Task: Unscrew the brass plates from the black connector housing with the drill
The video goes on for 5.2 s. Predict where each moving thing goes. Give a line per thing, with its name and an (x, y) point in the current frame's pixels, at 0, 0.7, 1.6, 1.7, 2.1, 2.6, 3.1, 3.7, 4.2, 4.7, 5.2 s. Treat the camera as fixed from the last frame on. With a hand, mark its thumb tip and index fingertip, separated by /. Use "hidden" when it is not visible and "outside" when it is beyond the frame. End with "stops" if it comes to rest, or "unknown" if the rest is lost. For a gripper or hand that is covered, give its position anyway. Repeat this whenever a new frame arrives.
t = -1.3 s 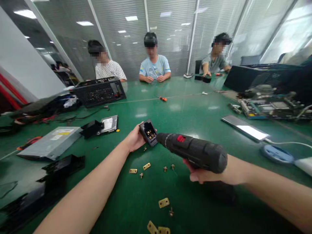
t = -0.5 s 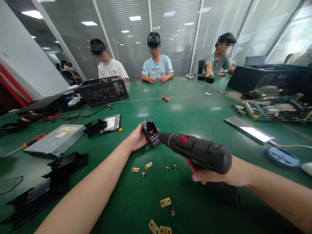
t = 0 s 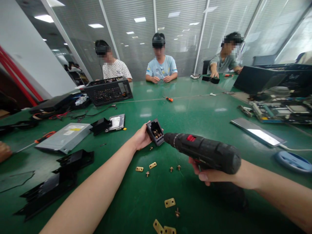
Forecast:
black cordless drill with red switch: (204, 150) (201, 151) (200, 154) (200, 154) (202, 153) (203, 154) (202, 155) (202, 156) (200, 156) (203, 146) (203, 147)
left hand: (150, 121)/(160, 126) (154, 127)/(160, 126) (153, 127)/(161, 128) (153, 128)/(161, 128) (144, 120)/(160, 126) (148, 122)/(160, 125) (148, 123)/(160, 126) (148, 123)/(160, 126) stops
right hand: (198, 179)/(189, 164) (201, 187)/(178, 144) (200, 191)/(178, 160) (201, 192)/(177, 160) (201, 189)/(177, 147) (201, 188)/(177, 148) (201, 192)/(180, 164) (201, 193)/(189, 173) (202, 195)/(192, 174) (196, 165)/(184, 145) (196, 171)/(187, 158)

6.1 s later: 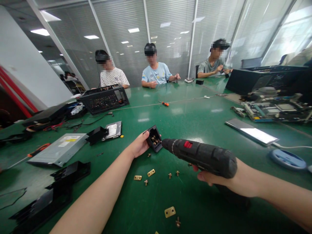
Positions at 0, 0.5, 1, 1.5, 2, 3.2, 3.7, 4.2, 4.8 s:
right hand: (196, 176)/(194, 167) (196, 175)/(188, 156) (198, 175)/(192, 159) (198, 175)/(191, 164) (198, 175)/(195, 166) (198, 176)/(192, 165) (197, 177)/(189, 162) (197, 176)/(191, 163) (197, 174)/(190, 165)

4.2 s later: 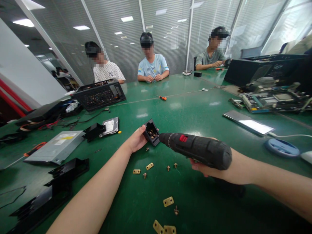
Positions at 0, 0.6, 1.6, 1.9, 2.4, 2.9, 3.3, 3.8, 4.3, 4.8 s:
black cordless drill with red switch: (196, 148) (197, 147) (195, 146) (195, 147) (196, 144) (197, 145) (197, 149) (196, 148) (194, 154) (194, 155)
right hand: (193, 167)/(188, 156) (193, 166)/(186, 158) (194, 167)/(191, 161) (193, 167)/(188, 157) (193, 167)/(185, 155) (193, 167)/(190, 160) (192, 168)/(185, 152) (192, 168)/(183, 149) (192, 173)/(183, 160) (193, 174)/(182, 158)

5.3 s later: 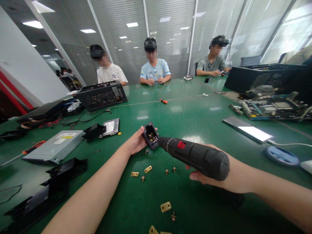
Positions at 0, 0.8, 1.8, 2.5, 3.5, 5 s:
right hand: (191, 177)/(183, 157) (190, 177)/(180, 161) (190, 176)/(180, 160) (191, 177)/(182, 160) (191, 176)/(180, 161) (190, 177)/(182, 164)

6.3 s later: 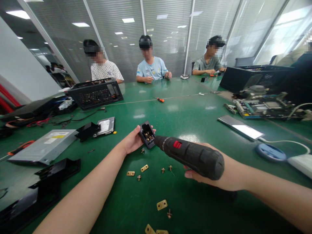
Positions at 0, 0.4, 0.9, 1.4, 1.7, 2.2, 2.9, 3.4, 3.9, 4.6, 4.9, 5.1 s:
black cordless drill with red switch: (190, 155) (190, 155) (190, 155) (191, 155) (191, 156) (190, 154) (190, 152) (188, 157) (192, 147) (194, 143) stops
right hand: (187, 176)/(179, 161) (187, 175)/(180, 162) (187, 174)/(178, 160) (186, 173)/(177, 154) (186, 173)/(176, 152) (185, 173)/(176, 149) (186, 172)/(180, 157) (182, 180)/(176, 155) (185, 169)/(174, 146) (187, 156)/(184, 130) (187, 162)/(175, 142) (191, 172)/(173, 142)

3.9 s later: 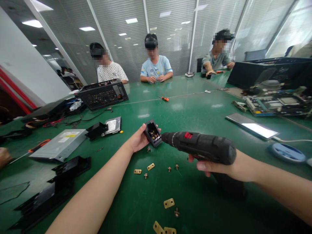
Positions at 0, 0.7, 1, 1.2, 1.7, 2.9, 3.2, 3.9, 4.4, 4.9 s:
right hand: (193, 168)/(181, 145) (194, 155)/(191, 128) (195, 162)/(182, 141) (199, 171)/(180, 140) (199, 172)/(189, 157) (197, 170)/(193, 162) (197, 171)/(192, 161) (196, 170)/(184, 154) (196, 172)/(182, 146) (196, 171)/(182, 147)

